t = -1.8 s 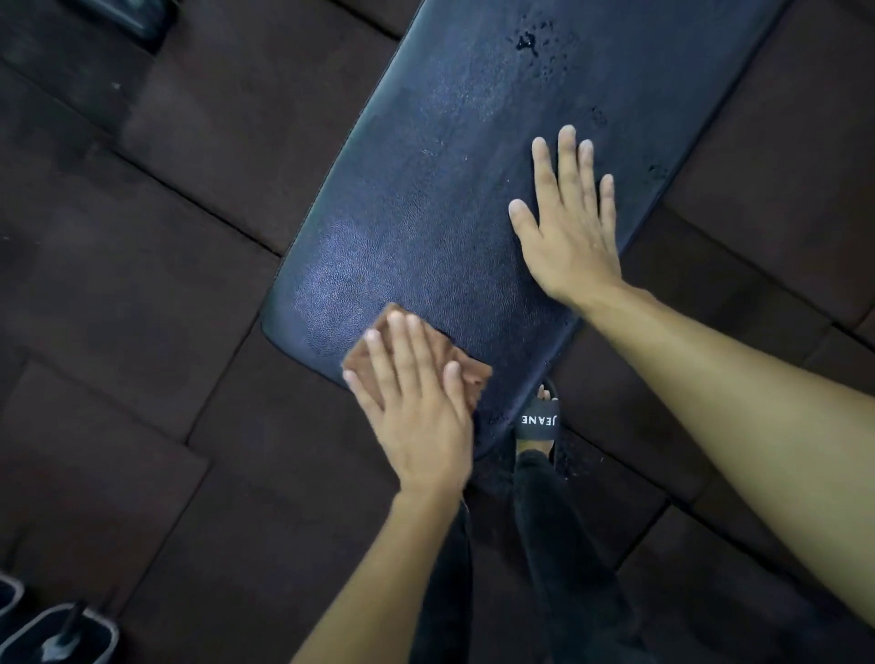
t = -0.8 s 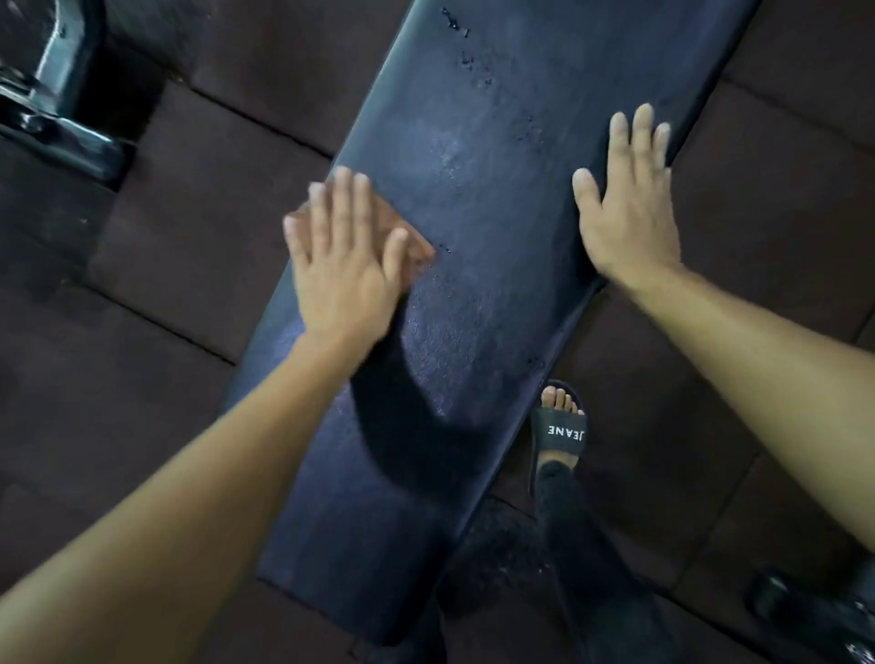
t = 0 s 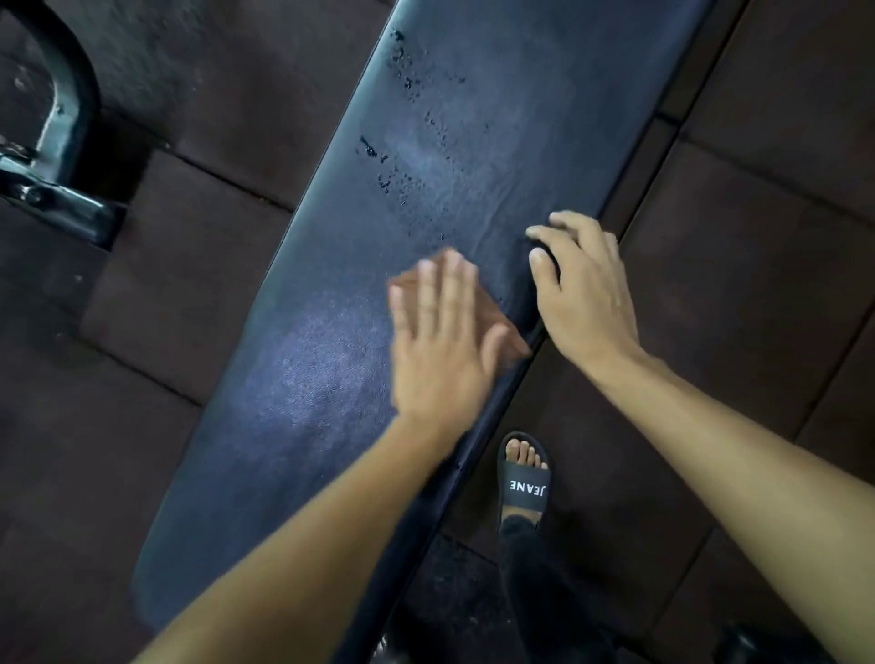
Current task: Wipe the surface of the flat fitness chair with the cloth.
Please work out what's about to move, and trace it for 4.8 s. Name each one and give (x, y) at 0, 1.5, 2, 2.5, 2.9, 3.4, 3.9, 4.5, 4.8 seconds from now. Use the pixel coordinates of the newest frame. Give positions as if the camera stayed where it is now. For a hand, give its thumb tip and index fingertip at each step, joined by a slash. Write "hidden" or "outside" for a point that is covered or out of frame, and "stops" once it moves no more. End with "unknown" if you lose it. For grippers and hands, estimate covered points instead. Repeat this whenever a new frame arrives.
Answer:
brown cleaning cloth: (454, 315) (442, 50) (545, 6) outside outside outside outside outside outside
left hand: (494, 326)/(455, 270) (479, 55)/(448, 3) (597, 8)/outside outside outside outside outside outside outside
right hand: (542, 249)/(536, 225) (654, 21)/(642, 13) outside outside (559, 20)/outside outside outside outside outside

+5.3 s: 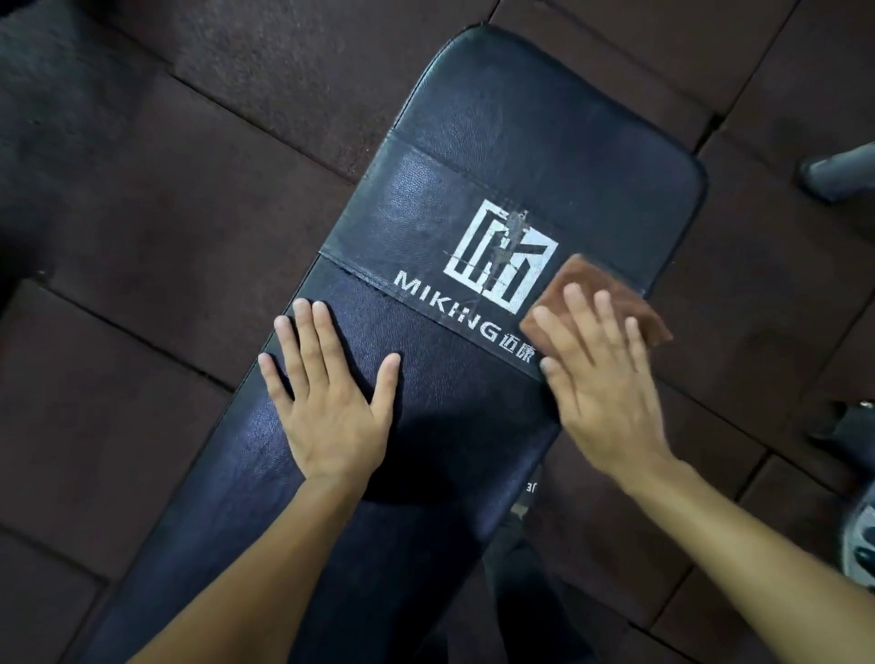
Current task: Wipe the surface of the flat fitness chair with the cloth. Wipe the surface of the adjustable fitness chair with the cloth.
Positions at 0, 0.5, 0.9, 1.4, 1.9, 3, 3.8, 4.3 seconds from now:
brown cleaning cloth: (595, 318) (513, 279) (472, 325) hidden hidden hidden hidden outside
left hand: (388, 356)/(310, 311) (387, 354)/(310, 310) (342, 397)/(272, 349) unknown
right hand: (549, 360)/(542, 307) (457, 299)/(463, 250) (471, 290)/(447, 258) unknown

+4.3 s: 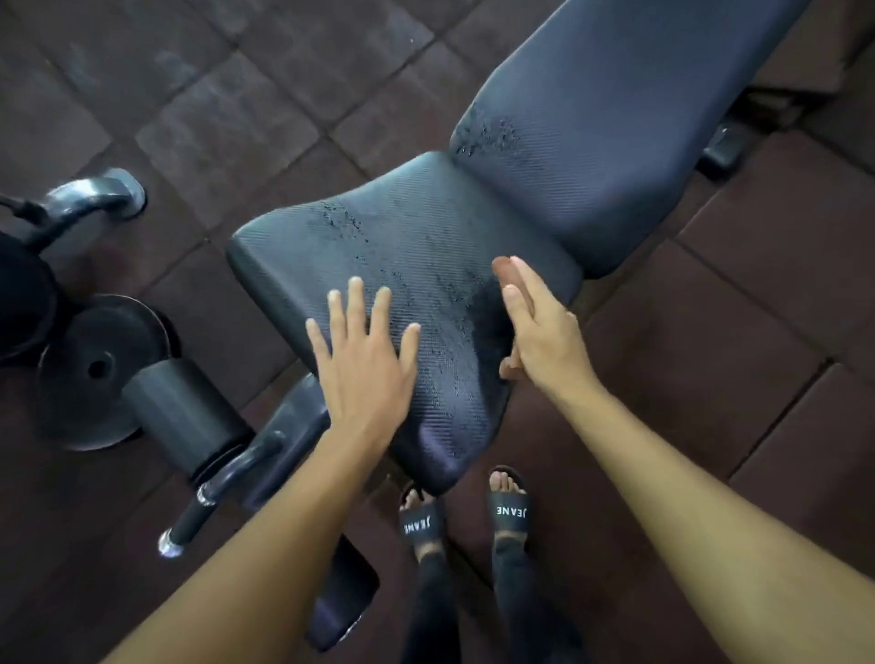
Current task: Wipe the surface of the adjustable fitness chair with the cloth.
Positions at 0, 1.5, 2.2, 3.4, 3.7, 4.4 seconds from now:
brown cleaning cloth: (513, 312) (427, 255) (411, 197) (340, 276) (479, 412) (287, 258)
left hand: (411, 325)/(380, 291) (326, 265)/(290, 242) (330, 267)/(294, 245) (357, 271)/(360, 248) (499, 438)/(509, 410) (289, 248)/(280, 224)
right hand: (508, 283)/(511, 254) (399, 261)/(393, 228) (374, 183)/(383, 157) (458, 265)/(486, 240) (484, 273)/(486, 249) (473, 282)/(487, 249)

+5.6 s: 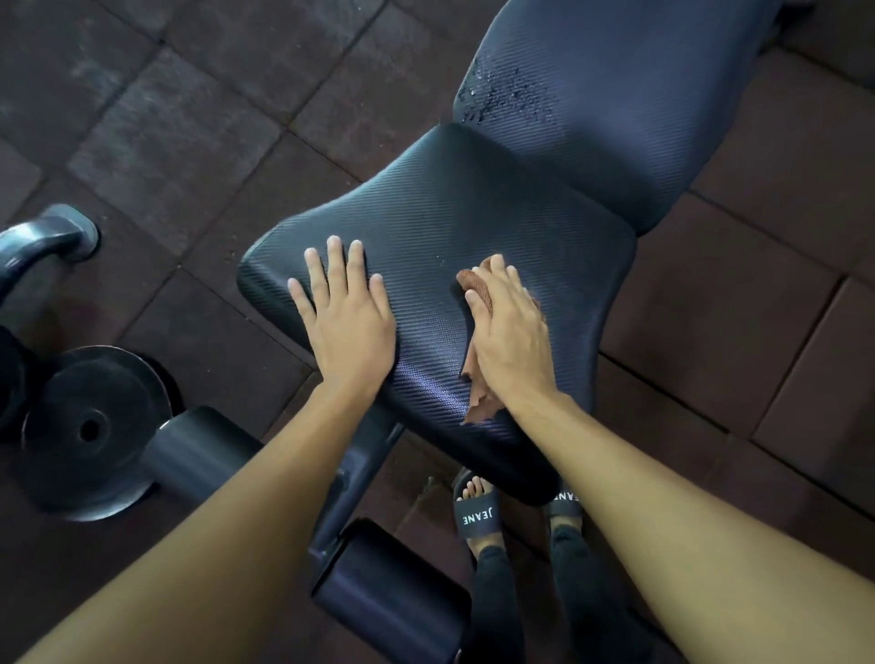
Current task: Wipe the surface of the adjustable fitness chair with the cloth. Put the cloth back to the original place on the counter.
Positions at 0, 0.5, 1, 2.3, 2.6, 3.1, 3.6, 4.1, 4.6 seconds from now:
brown cleaning cloth: (484, 333) (689, 362) hidden hidden hidden hidden hidden hidden hidden
left hand: (373, 277)/(349, 244) (593, 284)/(575, 241) unknown
right hand: (473, 291)/(477, 264) (728, 305)/(686, 294) unknown

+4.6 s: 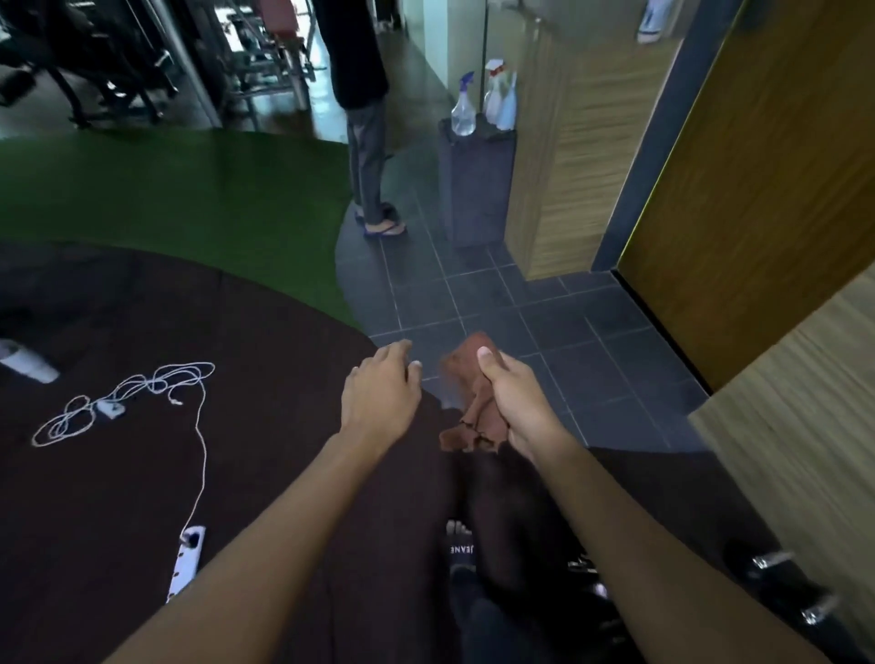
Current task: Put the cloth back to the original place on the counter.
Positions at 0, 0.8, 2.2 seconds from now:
brown cleaning cloth: (473, 392) (463, 98) (565, 30)
left hand: (413, 361)/(406, 342) (436, 86)/(438, 84) (542, 33)/(554, 34)
right hand: (479, 347)/(461, 358) (469, 77)/(463, 91) (567, 28)/(568, 17)

